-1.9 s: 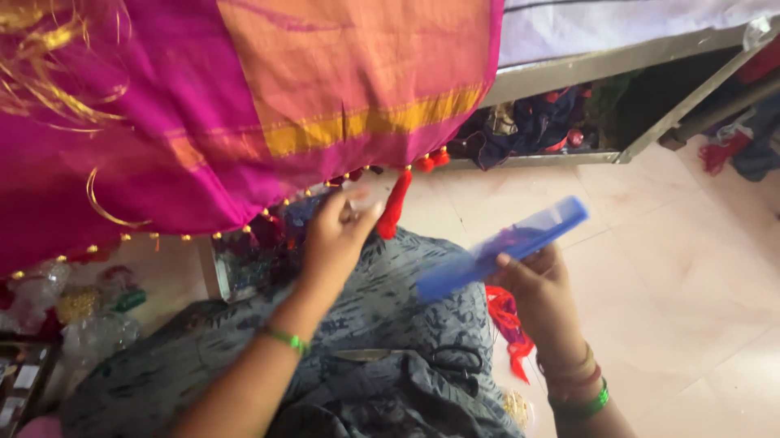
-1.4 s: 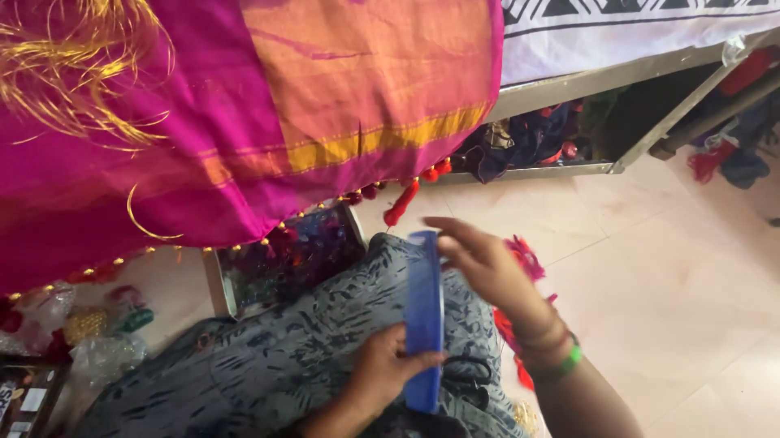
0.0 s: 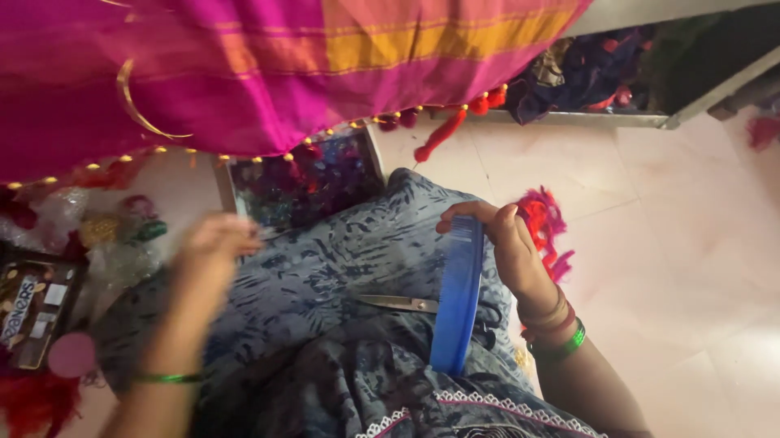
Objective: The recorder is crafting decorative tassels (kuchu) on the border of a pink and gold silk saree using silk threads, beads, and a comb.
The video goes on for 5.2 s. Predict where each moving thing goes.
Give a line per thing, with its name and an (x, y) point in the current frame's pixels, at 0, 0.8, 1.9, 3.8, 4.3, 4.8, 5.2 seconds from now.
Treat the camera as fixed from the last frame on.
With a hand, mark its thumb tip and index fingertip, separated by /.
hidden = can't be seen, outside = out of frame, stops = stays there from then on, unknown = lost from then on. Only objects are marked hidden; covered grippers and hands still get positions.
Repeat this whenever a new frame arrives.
blue plastic comb: (457, 296) (458, 300) (488, 313) (503, 240) (412, 306) (472, 304) (472, 304)
left hand: (240, 230)/(247, 225) (426, 274)/(419, 272) (337, 253)/(316, 255) unknown
right hand: (512, 203)/(447, 218) (489, 205)/(440, 214) (514, 219)/(472, 221) (489, 245)/(485, 219) (434, 286)/(427, 261) (450, 257)/(442, 234) (457, 191)/(453, 173)

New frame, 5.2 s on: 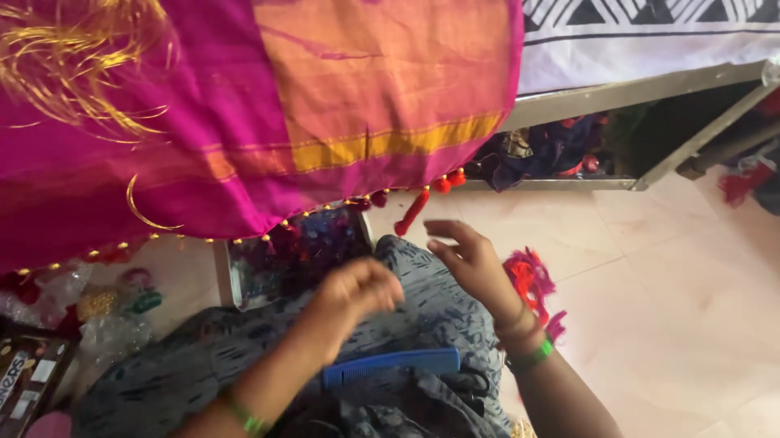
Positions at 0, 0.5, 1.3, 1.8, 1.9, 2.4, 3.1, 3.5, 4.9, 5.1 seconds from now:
long red silk tassel: (412, 212) (439, 259) (455, 248) (459, 251) (459, 252) (440, 269) (429, 251) (442, 241) (433, 271) (435, 256)
left hand: (396, 295)/(396, 293) (425, 214)/(418, 199) (442, 219)/(450, 219) (440, 223)/(444, 212) (438, 229)/(441, 214) (436, 239)/(439, 231) (424, 237)/(430, 250) (413, 268)/(413, 263) (441, 241)/(453, 243) (435, 238)/(444, 242)
right hand: (427, 249)/(423, 232) (445, 255)/(428, 256) (452, 272)/(439, 281) (461, 278)/(449, 287) (464, 279)/(451, 279) (430, 308)/(445, 317) (439, 227)/(423, 228) (445, 236)/(431, 245) (441, 252)/(420, 264) (435, 265)/(421, 276)

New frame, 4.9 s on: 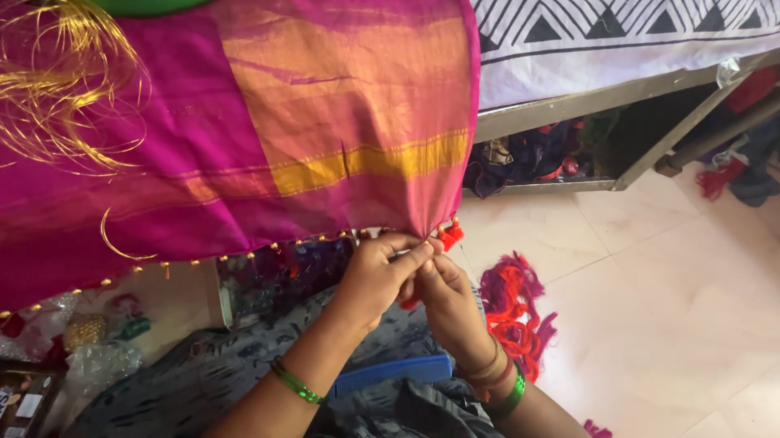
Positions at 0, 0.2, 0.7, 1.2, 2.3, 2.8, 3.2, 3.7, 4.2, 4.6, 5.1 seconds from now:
blue plastic comb: (392, 374) (392, 374) (373, 378) (384, 358) (449, 279) (387, 366) stops
long red silk tassel: (417, 280) (419, 265) (417, 240) (410, 267) (403, 262) (410, 250) (428, 285) (408, 285) (422, 252) (427, 280) (427, 274)
left hand: (426, 249)/(438, 250) (420, 246)/(430, 250) (419, 236)/(420, 238) (416, 236)/(425, 245) (413, 234)/(422, 246) (409, 254)/(419, 262) (413, 269)/(404, 263) (422, 251)/(423, 249) (414, 252)/(410, 249) (418, 235)/(428, 238) (409, 254)/(413, 243)
right hand: (427, 260)/(407, 273) (422, 272)/(409, 284) (402, 382)/(405, 369) (434, 351)/(417, 336) (486, 282)/(459, 276) (425, 288)/(428, 263) (438, 247)/(418, 258) (444, 257)/(439, 244) (431, 250)/(407, 255) (447, 276)/(415, 285) (439, 289)/(425, 307)

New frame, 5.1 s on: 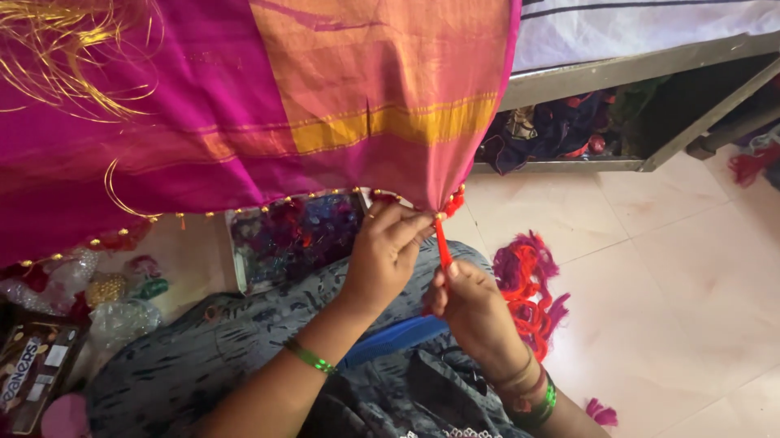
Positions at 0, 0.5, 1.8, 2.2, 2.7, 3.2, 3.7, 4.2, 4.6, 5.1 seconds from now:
long red silk tassel: (442, 248) (425, 246) (432, 236) (414, 270) (445, 232) (455, 210) (449, 220) (440, 231) stops
thin gold thread strand: hidden hidden hidden hidden hidden (178, 181) (385, 188) (459, 231) (459, 234) (458, 239)
left hand: (425, 227)/(430, 216) (424, 227)/(438, 230) (430, 244)/(427, 233) (442, 225)/(450, 219) (453, 214)/(456, 214) (466, 200)/(462, 194) (452, 219)/(456, 215) (432, 212)/(444, 215) (431, 218)/(444, 222) (441, 237)/(454, 228)
right hand: (454, 265)/(438, 282) (430, 277)/(426, 265) (443, 214)/(425, 222) (442, 231)/(421, 231) (463, 217)/(463, 205) (191, 226)/(192, 204) (407, 248)/(401, 243) (533, 265)/(517, 266) (669, 261)/(658, 259) (434, 291)/(416, 240)

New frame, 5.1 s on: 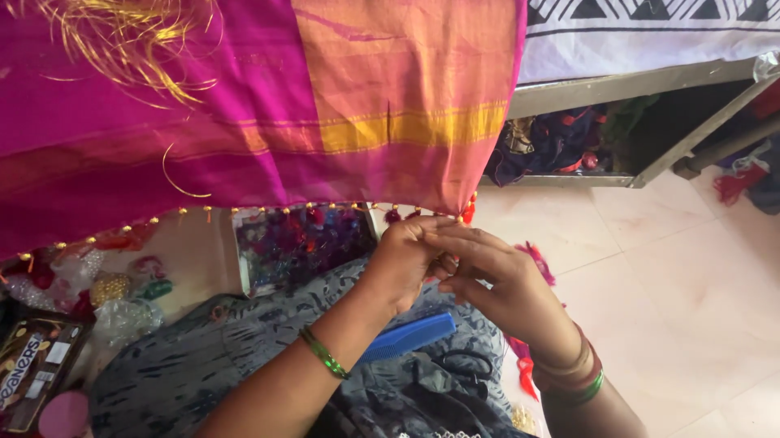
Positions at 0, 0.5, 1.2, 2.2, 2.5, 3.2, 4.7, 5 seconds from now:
long red silk tassel: (449, 232) (451, 233) (441, 236) (414, 233) (406, 232) (395, 228) (414, 214) (404, 221)
thin gold thread strand: (468, 238) (467, 243) (435, 258) (417, 203) (419, 206) (428, 224) (409, 203) (424, 206)
left hand: (450, 237)/(462, 229) (445, 217)/(457, 224) (444, 221)/(449, 225) (417, 218)/(420, 211) (417, 222)/(416, 207) (418, 223)/(413, 217) (411, 218)/(411, 210) (418, 219)/(416, 213)
right hand: (447, 287)/(431, 237) (473, 304)/(476, 259) (442, 280)/(447, 263) (416, 194)/(406, 184) (417, 195)/(409, 185) (454, 237)/(435, 230) (412, 202)/(402, 194) (425, 198)/(424, 192)

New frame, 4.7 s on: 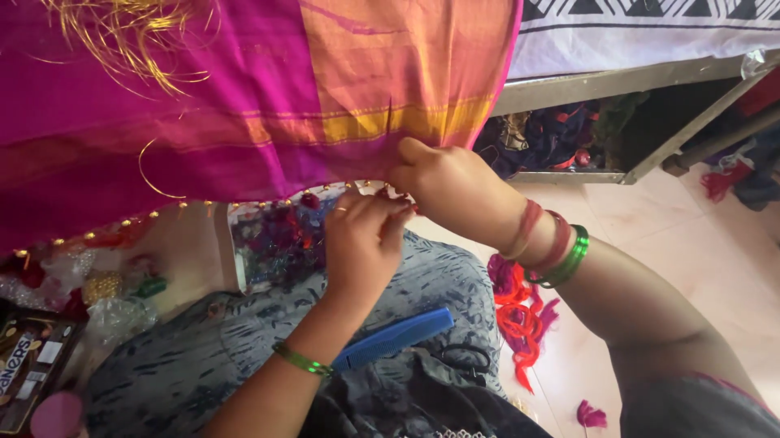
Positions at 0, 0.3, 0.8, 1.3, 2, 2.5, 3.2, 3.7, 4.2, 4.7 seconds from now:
long red silk tassel: (412, 209) (402, 216) (413, 228) (424, 222) (412, 240) (411, 242) (417, 245) (421, 247) (434, 227) (425, 245)
thin gold thread strand: (407, 198) (422, 201) (432, 218) (429, 221) (434, 219) (437, 222) (431, 216) (447, 211) (439, 232) (442, 219)
left hand: (409, 213)/(410, 205) (416, 215)/(413, 208) (428, 228)/(418, 223) (427, 226)/(422, 228) (437, 232)/(431, 228) (442, 237)/(436, 227) (431, 235)/(430, 231) (441, 246)/(437, 242) (446, 246)/(437, 238) (422, 218)/(428, 206)
right hand: (410, 197)/(400, 189) (424, 193)/(422, 187) (437, 220)/(432, 218) (437, 220)/(433, 220) (438, 216)/(452, 220) (456, 229)/(446, 225) (448, 230)/(438, 221) (465, 201)/(466, 198) (447, 234)/(443, 232) (455, 226)/(454, 222)

